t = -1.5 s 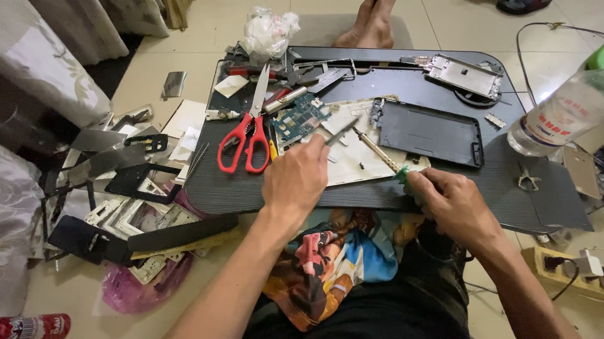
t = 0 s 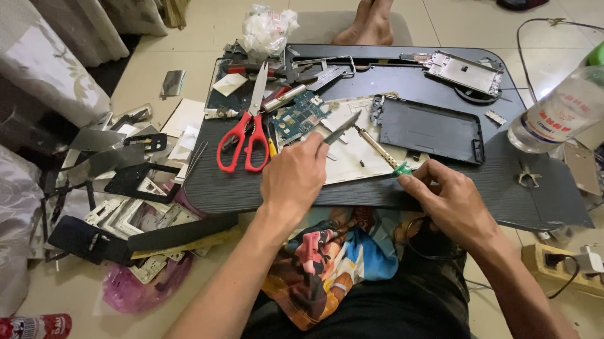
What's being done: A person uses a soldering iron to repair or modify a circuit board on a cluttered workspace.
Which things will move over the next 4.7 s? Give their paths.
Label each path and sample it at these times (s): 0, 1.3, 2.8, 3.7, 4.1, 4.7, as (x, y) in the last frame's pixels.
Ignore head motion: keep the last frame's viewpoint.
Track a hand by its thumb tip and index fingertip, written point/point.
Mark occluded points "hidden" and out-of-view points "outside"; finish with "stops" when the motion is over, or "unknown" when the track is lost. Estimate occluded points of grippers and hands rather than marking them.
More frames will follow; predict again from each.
left hand: (323, 145)/(317, 153) (327, 148)/(321, 152) (321, 138)/(321, 141) (325, 142)/(323, 143) (318, 138)/(315, 137) (322, 139)/(319, 138)
right hand: (403, 182)/(412, 190) (401, 185)/(417, 189) (403, 186)/(416, 192) (416, 173)/(410, 187) (405, 180)/(404, 187) (408, 178)/(403, 192)

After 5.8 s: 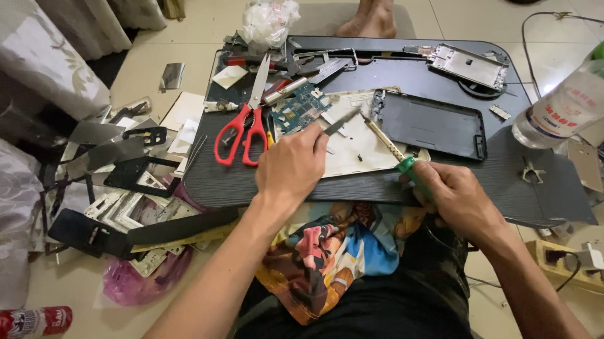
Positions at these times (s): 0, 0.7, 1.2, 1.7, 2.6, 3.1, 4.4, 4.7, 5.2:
right hand: (418, 166)/(404, 184) (411, 172)/(412, 184) (413, 168)/(407, 185) (416, 168)/(412, 189) (422, 158)/(411, 188) (409, 178)/(414, 189) (410, 175)/(414, 184) (411, 174)/(412, 183) (414, 170)/(412, 184)

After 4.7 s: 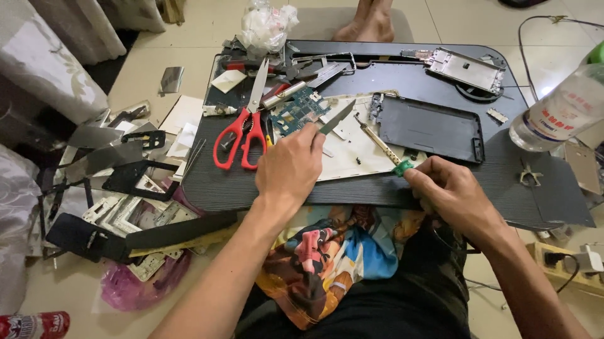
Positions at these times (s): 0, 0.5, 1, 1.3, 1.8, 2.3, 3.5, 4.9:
right hand: (409, 177)/(409, 186) (412, 173)/(410, 186) (410, 174)/(410, 188) (406, 178)/(413, 180) (404, 182)/(419, 177) (406, 175)/(411, 185) (399, 184)/(418, 181) (406, 173)/(416, 182)

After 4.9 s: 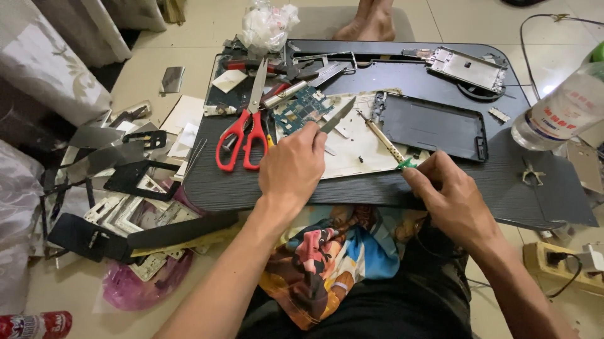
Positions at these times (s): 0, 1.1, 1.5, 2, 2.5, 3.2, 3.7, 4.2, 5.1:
yellow-handled knife: (323, 130) (328, 130) (333, 138) (332, 137) (325, 131) (333, 137) stops
left hand: (319, 134)/(315, 141) (323, 134)/(321, 139) (331, 141)/(327, 142) (331, 139)/(326, 141) (322, 136)/(317, 140) (329, 140)/(324, 143) stops
right hand: (409, 173)/(418, 182) (422, 163)/(415, 188) (422, 158)/(416, 191) (407, 177)/(410, 186) (409, 176)/(411, 190) (409, 178)/(412, 190) (407, 181)/(412, 189) (407, 181)/(413, 190) (412, 170)/(404, 186)

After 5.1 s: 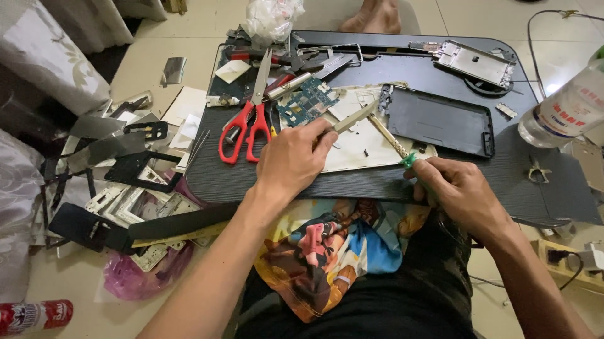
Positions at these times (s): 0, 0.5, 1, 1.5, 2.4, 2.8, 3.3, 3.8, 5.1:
green-handled soldering iron: (409, 158) (414, 152) (404, 136) (380, 140) (344, 103) (341, 105) (375, 116) (359, 119) (343, 125)
yellow-handled knife: (334, 130) (317, 122) (314, 142) stops
black plastic device casing: (440, 121) (440, 121) (440, 121) (440, 121) (429, 117) (462, 102) (468, 93) (441, 98) (422, 111)
left hand: (332, 134)/(327, 138) (313, 124)/(317, 113) (382, 136)/(376, 143) (398, 163)/(381, 153) (352, 125)/(359, 130) (368, 156)/(357, 131) (340, 140)/(359, 145) (348, 151)/(347, 140) (333, 156)/(329, 139)
right hand: (416, 166)/(408, 182) (421, 158)/(410, 176) (402, 147)/(396, 150) (390, 158)/(383, 148) (454, 129)/(492, 121) (507, 125)/(501, 121) (509, 113)/(503, 115) (467, 123)/(486, 99) (423, 107)/(464, 90)

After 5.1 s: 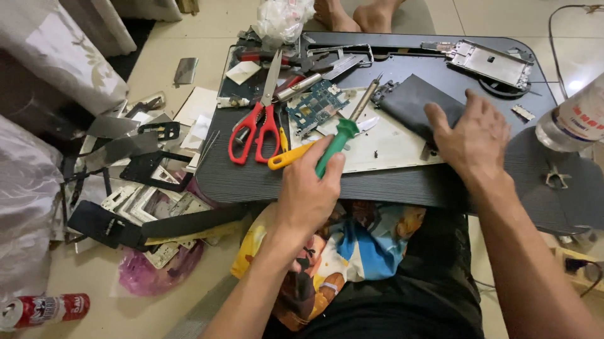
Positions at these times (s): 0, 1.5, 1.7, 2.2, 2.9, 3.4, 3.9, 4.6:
green-handled soldering iron: (347, 127) (371, 133) (370, 134) (372, 134) (372, 137) (374, 133) (369, 137) (369, 137)
black plastic device casing: (429, 113) (445, 111) (444, 113) (443, 113) (441, 115) (443, 113) (440, 116) (439, 117)
left hand: (337, 158)/(334, 140) (362, 162)/(356, 136) (362, 164)/(355, 137) (366, 161)/(359, 148) (367, 167)/(358, 161) (369, 160)/(360, 158) (365, 167)/(357, 161) (363, 163)/(355, 157)
right hand: (430, 109)/(472, 92) (431, 110)/(475, 83) (428, 110)/(473, 83) (428, 111)/(473, 82) (425, 112)/(469, 84) (428, 110)/(473, 80) (425, 114)/(465, 84) (424, 115)/(462, 85)

